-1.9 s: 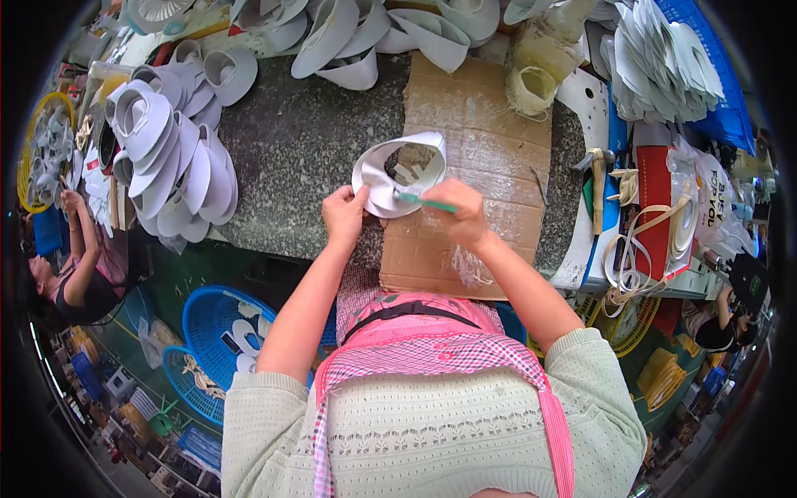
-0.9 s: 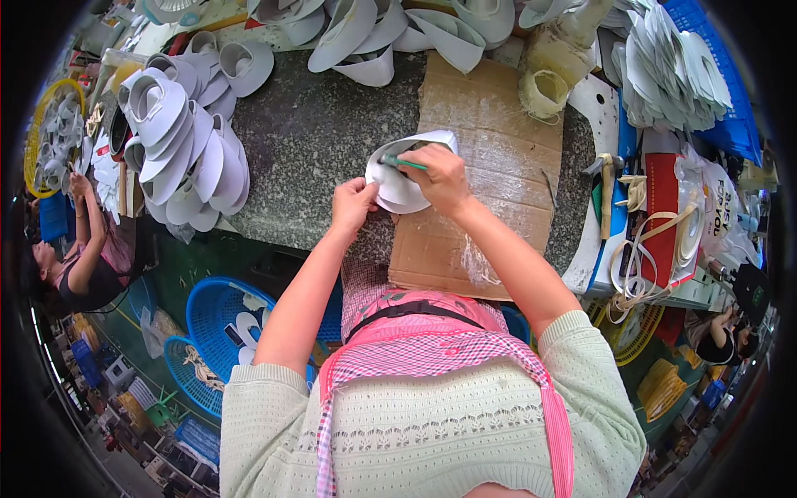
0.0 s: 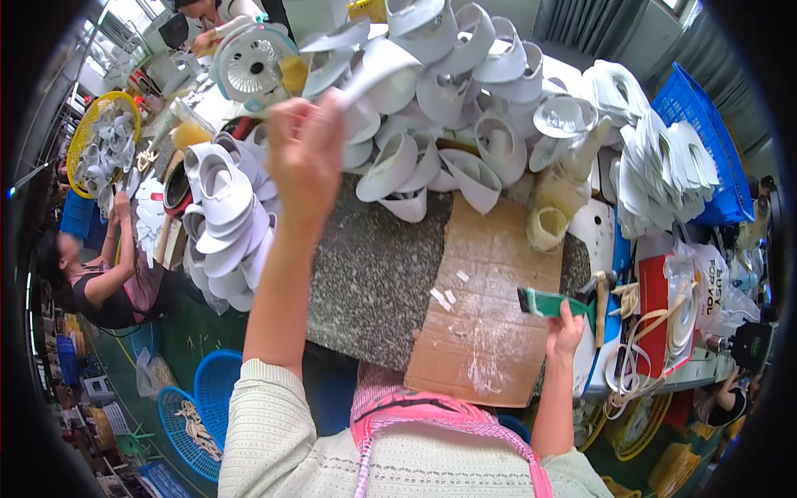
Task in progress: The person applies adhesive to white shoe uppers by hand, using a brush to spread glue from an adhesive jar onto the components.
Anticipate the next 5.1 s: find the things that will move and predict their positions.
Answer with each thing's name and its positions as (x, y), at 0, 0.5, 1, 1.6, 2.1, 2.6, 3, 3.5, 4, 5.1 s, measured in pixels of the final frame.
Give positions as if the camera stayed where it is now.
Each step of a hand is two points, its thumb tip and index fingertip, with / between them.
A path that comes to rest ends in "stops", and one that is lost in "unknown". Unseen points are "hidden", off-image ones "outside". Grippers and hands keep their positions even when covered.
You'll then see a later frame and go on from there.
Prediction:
green glue brush: (552, 304) (530, 303) (513, 294) (562, 219) (579, 258) (481, 302) (482, 309) (580, 237) (492, 284) (564, 265)
white shoe upper: (377, 75) (342, 38) (337, 57) stops
white shoe upper: (304, 180) (300, 176) (297, 173) (389, 276) (429, 286) (438, 295) (436, 295) (435, 287) (438, 271) (438, 295)
left hand: (341, 121)/(344, 97) (350, 73)/(344, 56) (299, 179)/(294, 164) (396, 298)/(380, 281) (435, 296)/(420, 279) (432, 321)/(426, 300) (412, 327)/(416, 317) (443, 327)/(434, 289) (406, 268)/(428, 264) (446, 294)/(449, 277)
right hand: (565, 303)/(565, 303) (541, 298)/(541, 300) (527, 288)/(526, 289) (565, 218)/(571, 216) (582, 251)/(582, 254) (479, 296)/(479, 295) (488, 295)/(489, 293) (589, 226)/(588, 233) (493, 285)/(493, 282) (572, 254)/(570, 257)

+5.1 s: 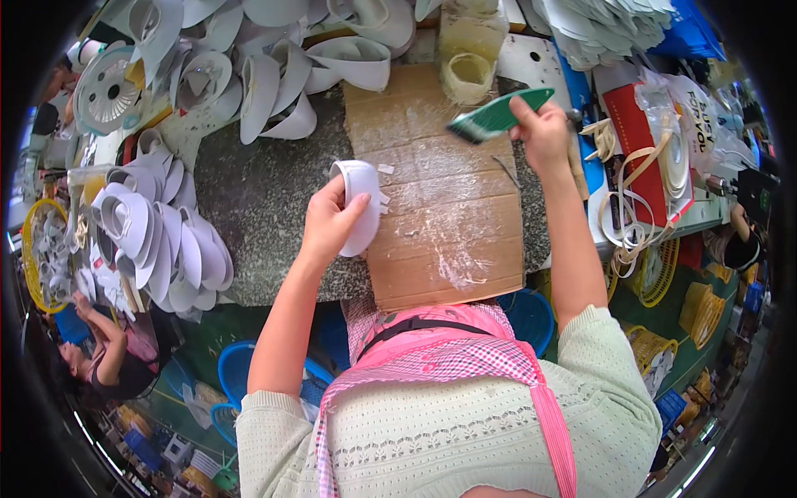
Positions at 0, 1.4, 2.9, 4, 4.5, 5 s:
green glue brush: (501, 115) (410, 221) (462, 135) (472, 82) (523, 99) (408, 188)
white shoe upper: (359, 205) (332, 201) (309, 155) (340, 198) (383, 170) (392, 161)
left hand: (367, 200)/(365, 178) (244, 179)/(317, 153) (275, 201)/(276, 186) (323, 200)/(315, 198) (364, 160)/(354, 159) (392, 150)/(378, 147)
right hand: (506, 98)/(507, 103) (417, 216)/(417, 212) (471, 122)/(472, 125) (478, 85)/(479, 82) (522, 86)/(524, 88) (409, 181)/(403, 176)

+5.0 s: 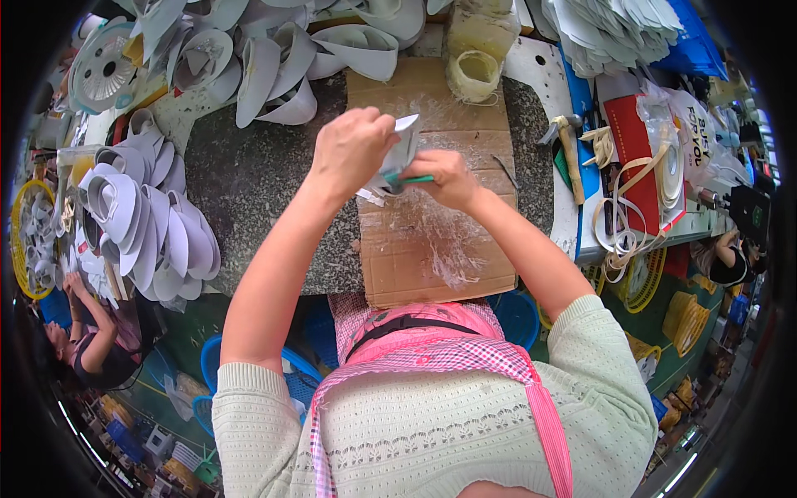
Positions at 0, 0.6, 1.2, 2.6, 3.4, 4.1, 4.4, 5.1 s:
green glue brush: (408, 181) (397, 192) (368, 248) (407, 155) (476, 160) (437, 144) (492, 63) (527, 86)
white shoe upper: (396, 152) (361, 203) (359, 208) (376, 138) outside (159, 9) stops
white shoe upper: (112, 204) (112, 204) (112, 204) (112, 204) (112, 204) (112, 204) (80, 193) (361, 173)
left hand: (396, 140)/(383, 137) (332, 224)/(332, 224) (338, 242)/(343, 241) (359, 130)/(356, 116) outside (118, 237)/(110, 218) (104, 201)/(83, 201) (366, 215)/(362, 197)
right hand: (410, 174)/(405, 168) (401, 205)/(398, 197) (377, 245)/(366, 243) (406, 158)/(400, 150) (488, 157)/(487, 157) (452, 140)/(451, 137) (494, 64)/(497, 61) (530, 75)/(533, 76)

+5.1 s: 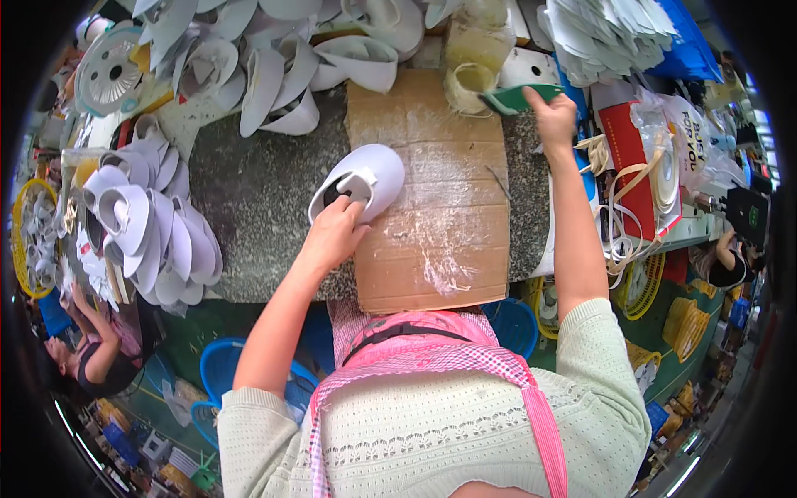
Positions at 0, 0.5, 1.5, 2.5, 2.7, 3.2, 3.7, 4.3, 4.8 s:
green glue brush: (519, 98) (416, 170) (401, 199) (516, 102) (462, 135) (405, 138) (401, 151) (398, 232) (520, 81)
white shoe upper: (360, 184) (362, 186) (331, 179) (336, 180) (363, 187) (359, 196) (345, 194) (330, 188) (289, 177)
left hand: (365, 225)/(361, 208) (357, 219)/(362, 208) (297, 182)/(350, 171) (363, 197)/(354, 187) (365, 192)/(370, 174) (248, 172)/(364, 163) (231, 173)/(340, 144) (240, 160)/(311, 144) (317, 190)/(324, 165)
right hand: (522, 87)/(525, 88) (408, 167)/(408, 163) (398, 179)/(403, 185) (528, 88)/(527, 97) (481, 122)/(476, 123) (419, 140)/(413, 131) (392, 174)/(390, 163) (406, 224)/(400, 216) (516, 79)/(519, 82)

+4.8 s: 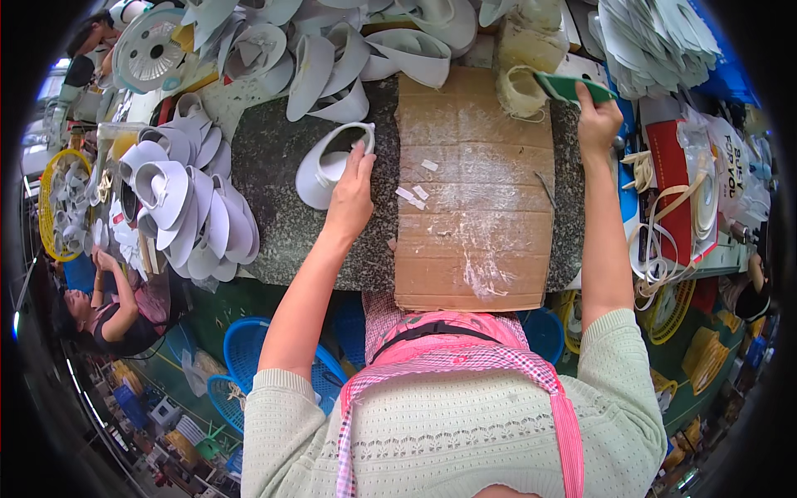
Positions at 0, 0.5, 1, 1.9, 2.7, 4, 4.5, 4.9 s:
green glue brush: (573, 88) (563, 126) (537, 135) (467, 193) (467, 194) (443, 152) (566, 149) (543, 167)
white shoe upper: (334, 164) (347, 170) (349, 162) (398, 178) (432, 184) (418, 167) (292, 66) (191, 28)
left hand: (362, 179)/(371, 155) (317, 169)/(305, 149) (350, 206)/(354, 198) (373, 182)/(365, 182) (403, 180)/(396, 177) (405, 163)/(397, 158) (286, 84)/(279, 77) (240, 76)/(236, 69)
right hand: (569, 86)/(572, 89) (572, 121)/(571, 123) (555, 132)/(552, 133) (465, 197)/(459, 186) (464, 196)/(462, 187) (442, 156)/(439, 149) (581, 148)/(577, 141) (561, 160)/(557, 164)

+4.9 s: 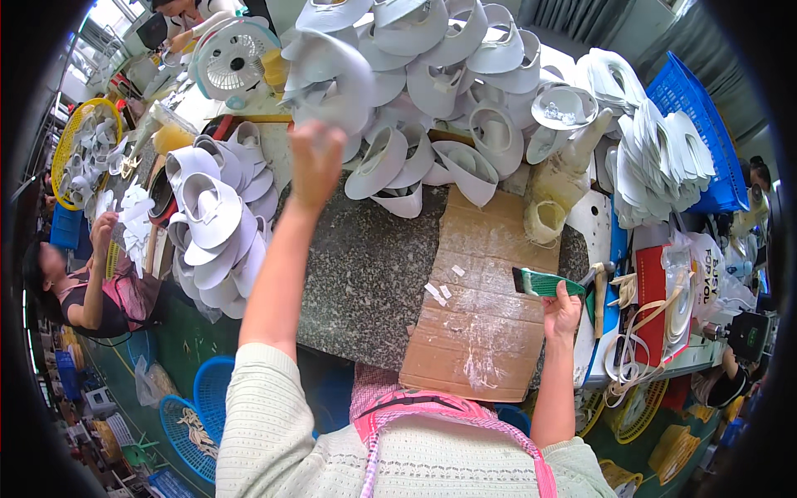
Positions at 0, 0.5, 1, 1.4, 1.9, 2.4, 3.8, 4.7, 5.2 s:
green glue brush: (547, 285) (513, 273) (560, 227) (556, 229) (458, 254) (467, 275) (505, 285) (508, 273) (486, 276)
white shoe upper: (330, 85) (336, 143) (375, 149) stops
white shoe upper: (210, 209) (210, 209) (199, 216) (410, 266) (425, 277) (423, 277) (411, 260) (438, 300) (438, 295)
left hand: (332, 143)/(335, 136) (344, 188)/(340, 172) (191, 236)/(189, 222) (418, 287)/(413, 276) (411, 313)/(420, 300) (415, 313)/(418, 298) (383, 247)/(410, 244) (435, 302)/(444, 281) (359, 254)/(442, 256)
right hand: (562, 280)/(558, 283) (529, 267)/(528, 267) (563, 228)/(566, 230) (565, 229)/(569, 225) (464, 260)/(464, 253) (469, 270)/(469, 267) (518, 274)/(516, 276) (508, 272)/(506, 266) (482, 287)/(484, 283)

